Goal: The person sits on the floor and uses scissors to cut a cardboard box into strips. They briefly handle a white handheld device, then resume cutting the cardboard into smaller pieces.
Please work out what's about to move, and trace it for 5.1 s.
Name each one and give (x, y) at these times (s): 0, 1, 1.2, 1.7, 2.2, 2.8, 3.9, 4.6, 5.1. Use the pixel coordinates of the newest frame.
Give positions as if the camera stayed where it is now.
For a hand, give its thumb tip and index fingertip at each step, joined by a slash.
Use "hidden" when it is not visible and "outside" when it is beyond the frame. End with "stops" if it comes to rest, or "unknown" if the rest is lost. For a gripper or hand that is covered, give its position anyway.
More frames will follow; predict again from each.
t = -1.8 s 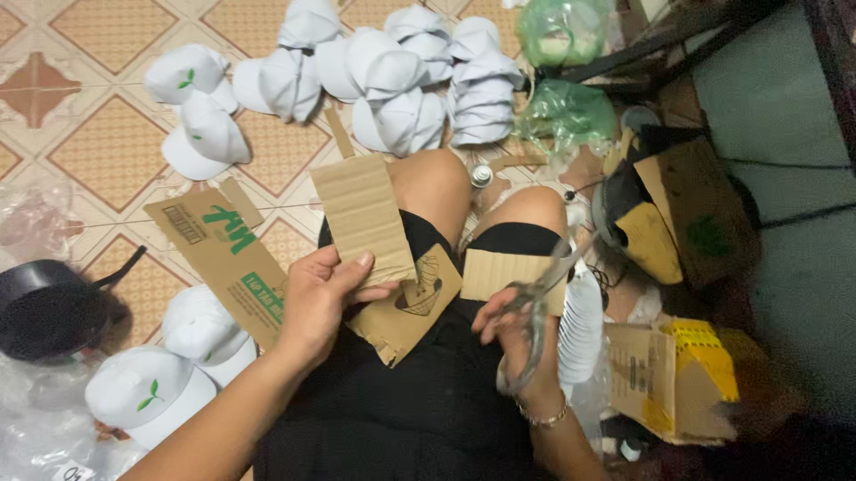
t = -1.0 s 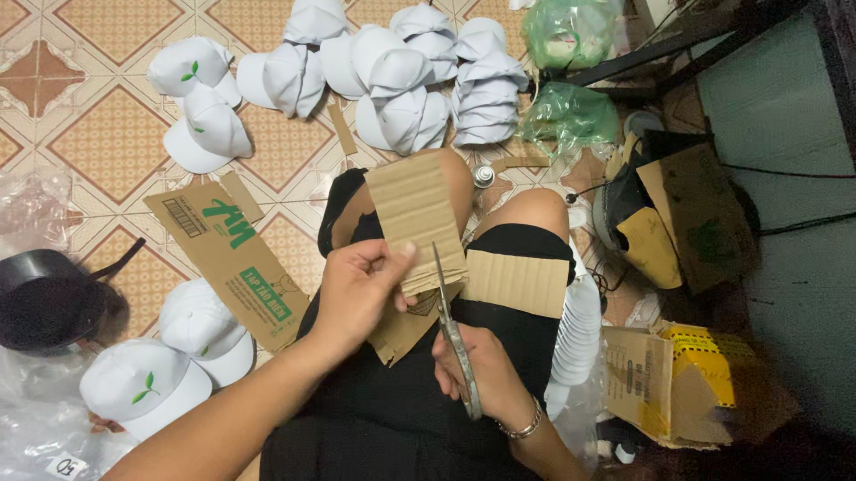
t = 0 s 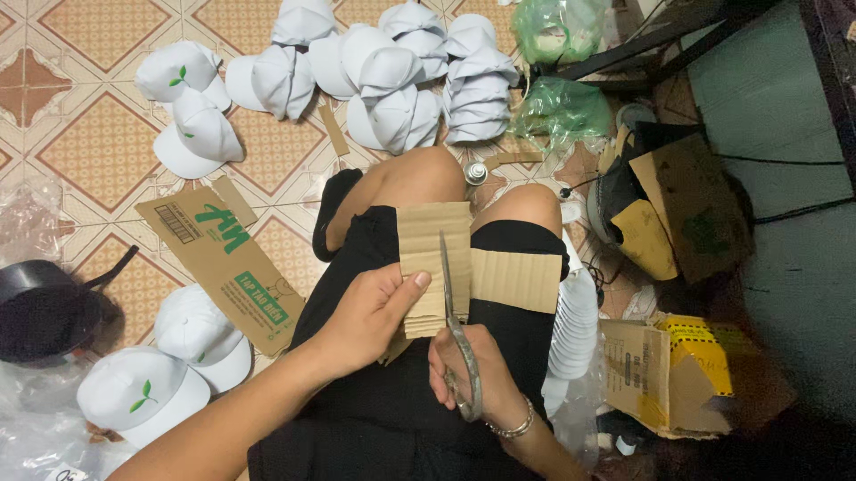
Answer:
metal scissors: (453, 325) (452, 319) (449, 316) (473, 317) (566, 295) (605, 251) (461, 306) (475, 300) (463, 311)
stack of corrugated cardboard pieces: (433, 265) (424, 292) (426, 287) (395, 260) (310, 176) hidden hidden hidden hidden
plain corrugated cardboard piece: (516, 279) (516, 279) (516, 279) (516, 279) (503, 289) (518, 275) (432, 184) (458, 216) (440, 236)
left hand: (424, 275)/(435, 297) (421, 298)/(439, 320) (420, 298)/(430, 304) (398, 261)/(411, 270) (317, 188)/(283, 166) (489, 271)/(487, 260) (418, 215)/(404, 201) (443, 240)/(451, 244) (421, 215)/(431, 229)
right hand: (440, 331)/(437, 369) (462, 310)/(421, 359) (455, 315)/(427, 367) (471, 341)/(447, 366) (526, 302)/(555, 326) (552, 265)/(577, 246) (443, 323)/(448, 344) (469, 308)/(447, 349) (453, 320)/(447, 362)

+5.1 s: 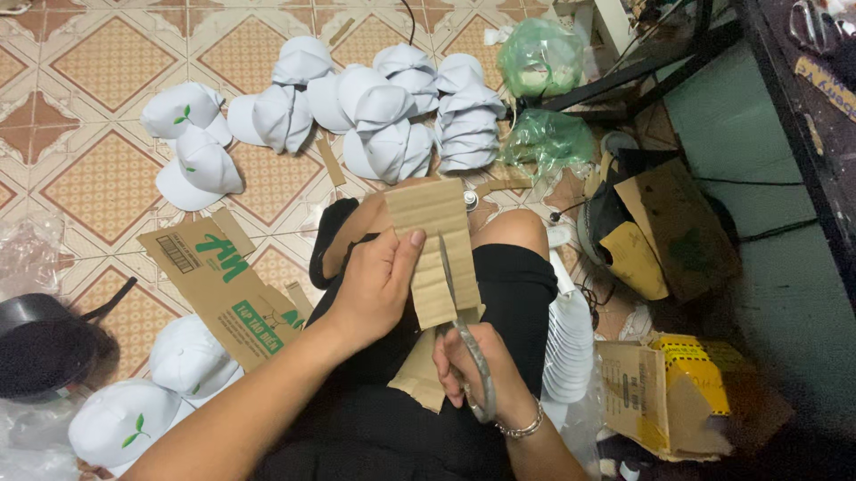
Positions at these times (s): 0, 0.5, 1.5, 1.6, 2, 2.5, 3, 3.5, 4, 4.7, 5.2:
metal scissors: (459, 323) (461, 326) (452, 315) (452, 313) (458, 304) (488, 337) (655, 350) (560, 185) (468, 199) (462, 180) (454, 185)
plain corrugated cardboard piece: (435, 251) (438, 259) (430, 300) (431, 300) (419, 307) (416, 262) (425, 236) hidden hidden hidden hidden
cardboard piece with printed drawing: (421, 370) (421, 370) (421, 370) (421, 370) (421, 370) (448, 347) (579, 309) (496, 136) (408, 23) (432, 18) (434, 19)
narrow cardboard strip: hidden hidden hidden hidden (599, 229) (578, 279) stops
left hand: (417, 231)/(427, 244) (426, 247)/(429, 263) (428, 279)/(424, 302) (429, 279)/(428, 296) (427, 284)/(446, 306) (419, 253)/(411, 272) (425, 231)/(419, 214) (465, 212)/(472, 198) (406, 90)/(409, 93) (433, 101)/(432, 126) (432, 101)/(432, 121)
right hand: (450, 332)/(445, 374) (461, 331)/(441, 376) (463, 316)/(421, 351) (459, 314)/(421, 351) (465, 316)/(440, 361) (454, 364)/(467, 368) (578, 343)/(598, 374) (499, 202)/(519, 217) (453, 201)/(453, 225) (449, 175)/(444, 212) (442, 183)/(441, 222)

